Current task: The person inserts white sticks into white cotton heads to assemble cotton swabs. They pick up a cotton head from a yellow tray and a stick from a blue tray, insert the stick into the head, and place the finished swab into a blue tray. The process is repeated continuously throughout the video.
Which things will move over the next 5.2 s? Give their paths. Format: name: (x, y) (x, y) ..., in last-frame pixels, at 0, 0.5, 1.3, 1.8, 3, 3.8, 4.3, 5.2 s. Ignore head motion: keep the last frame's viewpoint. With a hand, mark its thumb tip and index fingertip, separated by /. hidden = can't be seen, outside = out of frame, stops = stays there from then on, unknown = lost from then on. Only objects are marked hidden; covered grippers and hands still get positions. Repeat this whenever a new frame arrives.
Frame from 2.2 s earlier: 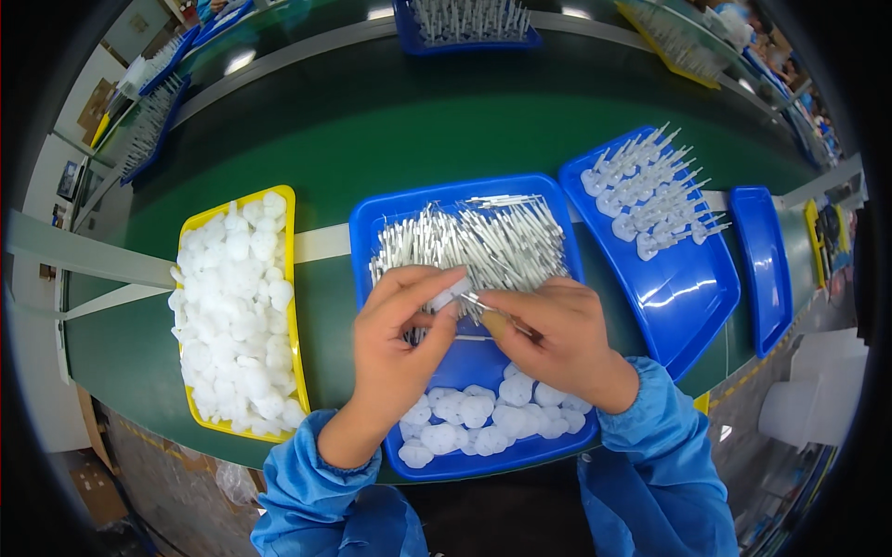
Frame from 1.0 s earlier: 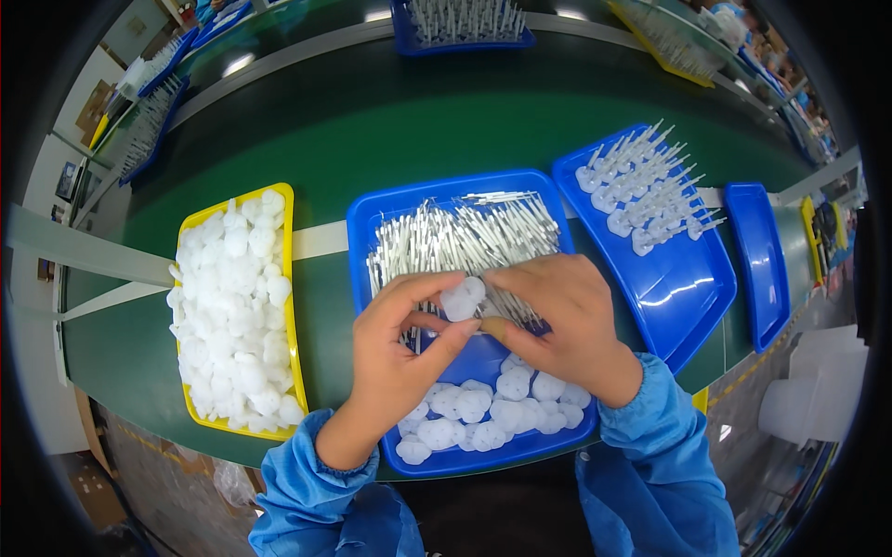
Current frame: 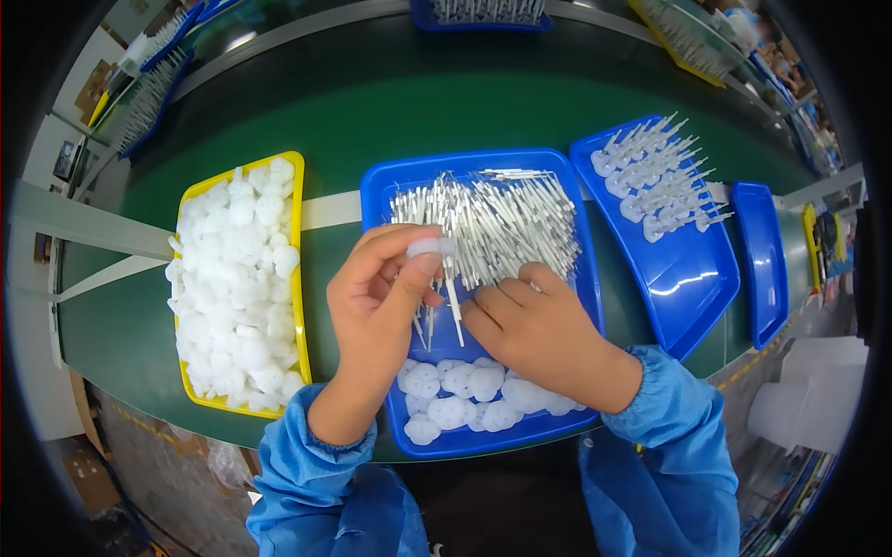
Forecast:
white plastic round head: (432, 248) (458, 275) (486, 278) (478, 288) (467, 277) (448, 259) (448, 274) (469, 275)
white stick with metal tip: (453, 299) (483, 328) (510, 313) (507, 319) (491, 311) (474, 305) (479, 325) (488, 320)
white stick with metal tip: hidden (502, 295) (511, 277) (522, 292) (476, 311) (452, 311) (452, 329) (479, 321)
white stick with metal tip: hidden hidden hidden hidden (556, 299) (528, 293) (510, 290) (488, 283)
left hand: (433, 265)/(435, 233) (456, 293)/(462, 243) (468, 297)/(484, 253) (472, 310)/(481, 263) (459, 301)/(471, 256) (442, 293)/(450, 221) (446, 295)/(451, 240) (444, 300)/(471, 254)
right hand: (496, 324)/(491, 316) (495, 305)/(490, 282) (499, 286)/(507, 281) (495, 292)/(500, 283) (550, 329)/(535, 315) (508, 266)/(507, 250) (501, 294)/(494, 274) (486, 306)/(488, 287)

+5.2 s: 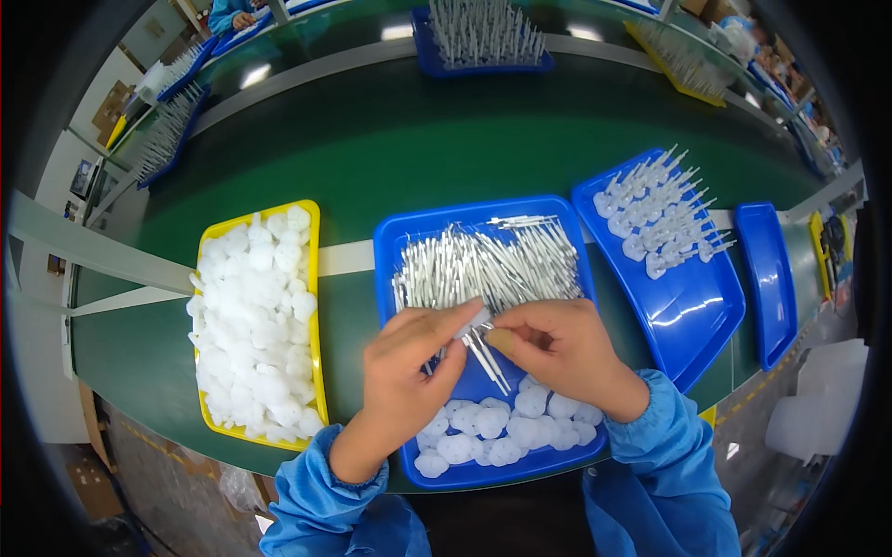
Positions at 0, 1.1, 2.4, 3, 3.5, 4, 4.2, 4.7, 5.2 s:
white plastic round head: (474, 320) (469, 327) (482, 361) (486, 367) (692, 273) (697, 265) stops
white plastic round head: hidden hidden hidden hidden (523, 397) (523, 397) (508, 385) (498, 348) (462, 319)
left hand: (451, 343)/(475, 301) (479, 355)/(465, 306) (444, 383)/(457, 326) (463, 372)/(472, 353) (434, 371)/(449, 359) (515, 438)/(531, 406) (507, 407)/(521, 388) (487, 363)/(495, 333) (455, 339)/(453, 305)
right hand: (490, 349)/(493, 331) (505, 334)/(499, 312) (515, 369)/(508, 360) (502, 376)/(500, 369) (697, 297)/(701, 290) (590, 327)/(598, 317) (550, 239)/(560, 233) (543, 274)/(544, 261) (535, 247)/(532, 235)

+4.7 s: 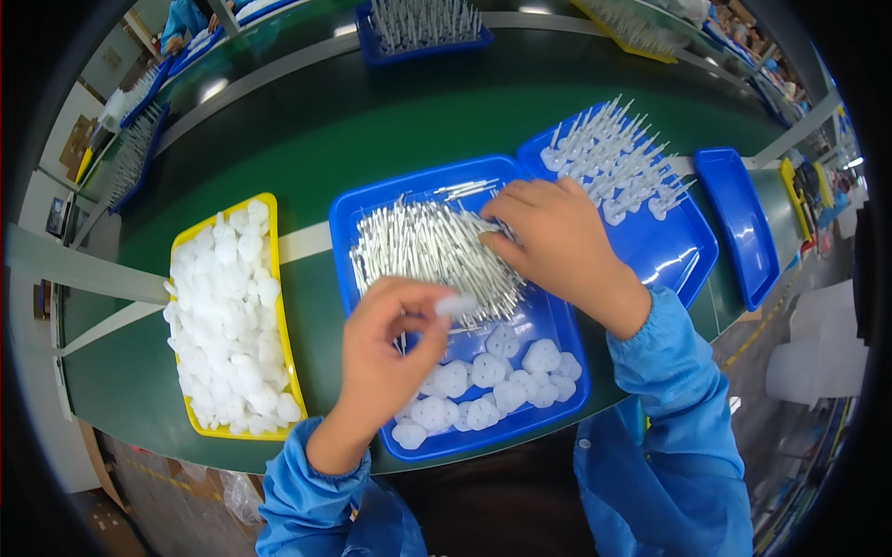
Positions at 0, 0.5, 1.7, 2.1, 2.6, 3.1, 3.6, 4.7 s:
white plastic round head: (454, 305) (415, 280) (414, 271) (414, 268) (419, 272) (423, 283) (426, 286) (435, 290)
white stick with metal tip: hidden (468, 203) (473, 284) (475, 284) (448, 278) (441, 275) hidden hidden
left hand: (449, 323)/(450, 291) (414, 303)/(405, 268) (416, 291)/(405, 248) (412, 292)/(410, 249) (423, 296)/(416, 253) (423, 305)/(420, 260) (439, 310)/(420, 263) (450, 315)/(432, 260)
right hand: (495, 231)/(494, 218) (488, 210)/(483, 198) (462, 291)/(451, 269) (462, 292)/(453, 269) (446, 295)/(445, 286) (454, 287)/(451, 273) (472, 289)/(451, 256) (487, 307)/(443, 280)

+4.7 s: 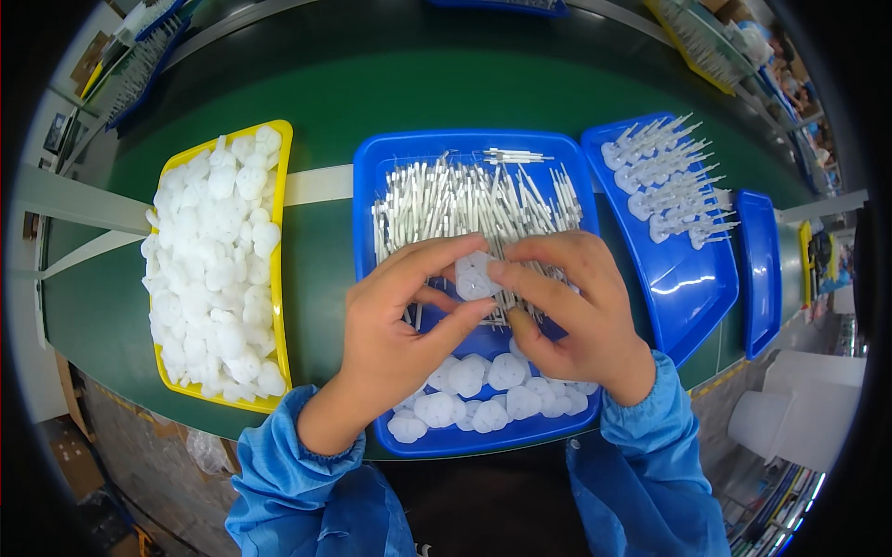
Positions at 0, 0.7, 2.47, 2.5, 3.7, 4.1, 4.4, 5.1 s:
white plastic round head: (477, 276) (487, 281) (442, 253) (436, 250) (454, 261) (460, 264) (465, 276) (467, 280)
white stick with metal tip: hidden hidden (451, 310) (442, 309) (485, 293) (487, 312) (492, 319) hidden
left hand: (482, 305)/(480, 240) (485, 309)/(492, 249) (442, 266)/(448, 234) (432, 261)/(441, 232) (448, 284)/(466, 235) (440, 286)/(466, 242) (435, 296)/(468, 252) (471, 308)/(468, 246)
right hand: (524, 304)/(492, 269) (543, 317)/(505, 293) (511, 328)/(500, 320) (498, 327)/(492, 323) (496, 299)/(494, 271) (492, 291)/(494, 277) (494, 292)/(500, 280) (509, 309)/(498, 273)

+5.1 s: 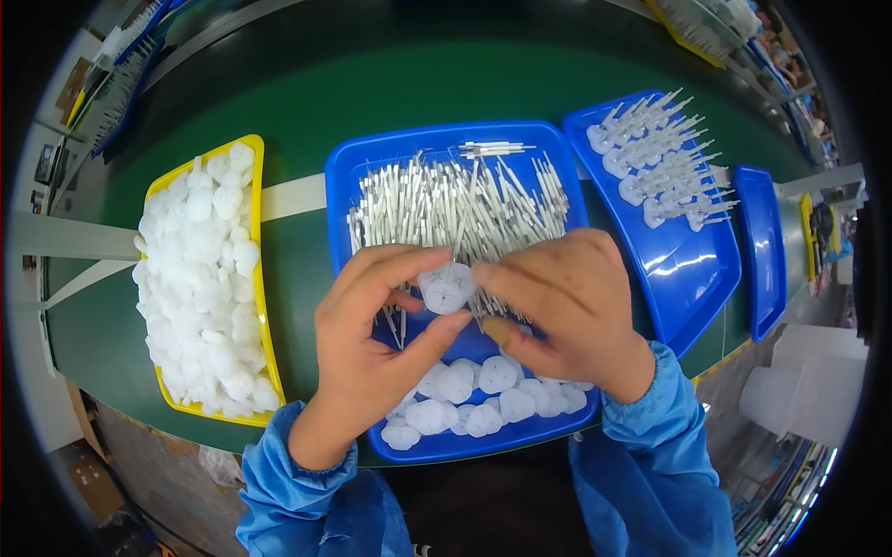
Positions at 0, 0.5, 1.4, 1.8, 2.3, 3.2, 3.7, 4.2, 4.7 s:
white plastic round head: (446, 287) (456, 295) (436, 271) (425, 267) (444, 273) (453, 278) (448, 292) (452, 290) (455, 289)
white stick with metal tip: hidden hidden (469, 321) (462, 324) (467, 319) (493, 328) hidden hidden hidden
white stick with metal tip: hidden hidden (442, 332) (437, 326) (460, 325) (485, 331) hidden hidden hidden
white stick with metal tip: hidden hidden (468, 294) (491, 292) (499, 290) (480, 278) hidden hidden hidden
left hand: (454, 314)/(443, 252) (459, 327)/(460, 250) (427, 307)/(446, 230) (419, 298)/(423, 233) (425, 302)/(443, 253) (446, 315)/(448, 254) (450, 319)/(459, 250) stops
right hand: (494, 313)/(475, 279) (503, 327)/(470, 289) (497, 298)/(496, 282) (496, 300)/(483, 278) (480, 296)/(486, 280) (479, 296)/(484, 278) (496, 311)/(466, 287) (490, 318)/(453, 297) (504, 322)/(469, 304)

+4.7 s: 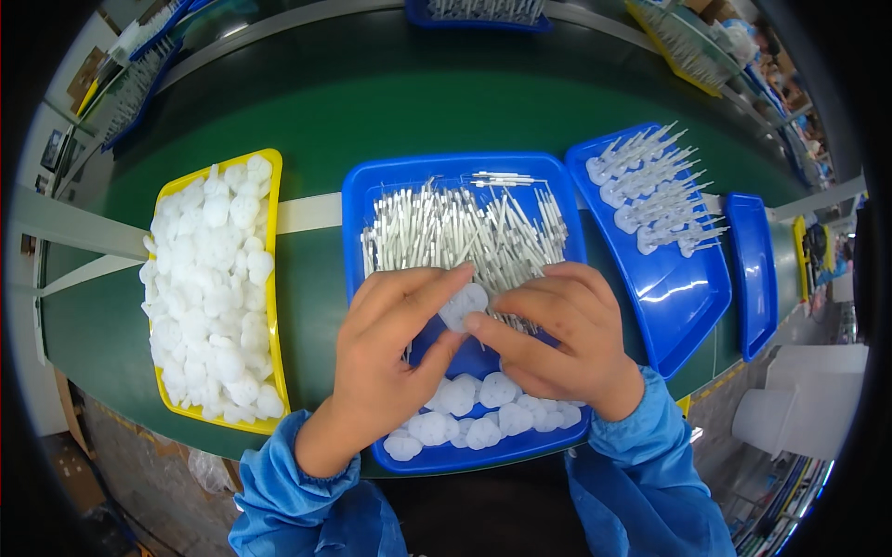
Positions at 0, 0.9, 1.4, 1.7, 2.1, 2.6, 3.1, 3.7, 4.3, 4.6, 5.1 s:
white plastic round head: (463, 306) (456, 342) (431, 328) (428, 337) (433, 345) (667, 262) (671, 251) (687, 258) stops
left hand: (451, 333)/(465, 270) (405, 366)/(421, 306) (411, 347)/(424, 327) (416, 353)/(421, 336) (418, 345)/(431, 324) (391, 342)/(404, 331) (384, 345)/(398, 331) (410, 376)/(422, 357) (410, 354)/(435, 328) (456, 350)/(498, 323) (470, 312)/(499, 292)
right hand: (506, 339)/(477, 319) (496, 352)/(485, 342) (457, 352)/(458, 337) (448, 349)/(449, 335) (454, 343)/(454, 336) (670, 304)/(677, 291) (682, 268)/(686, 267) (570, 338)/(595, 327) (511, 235)/(511, 236) (545, 214)/(544, 208) (529, 213)/(526, 188)

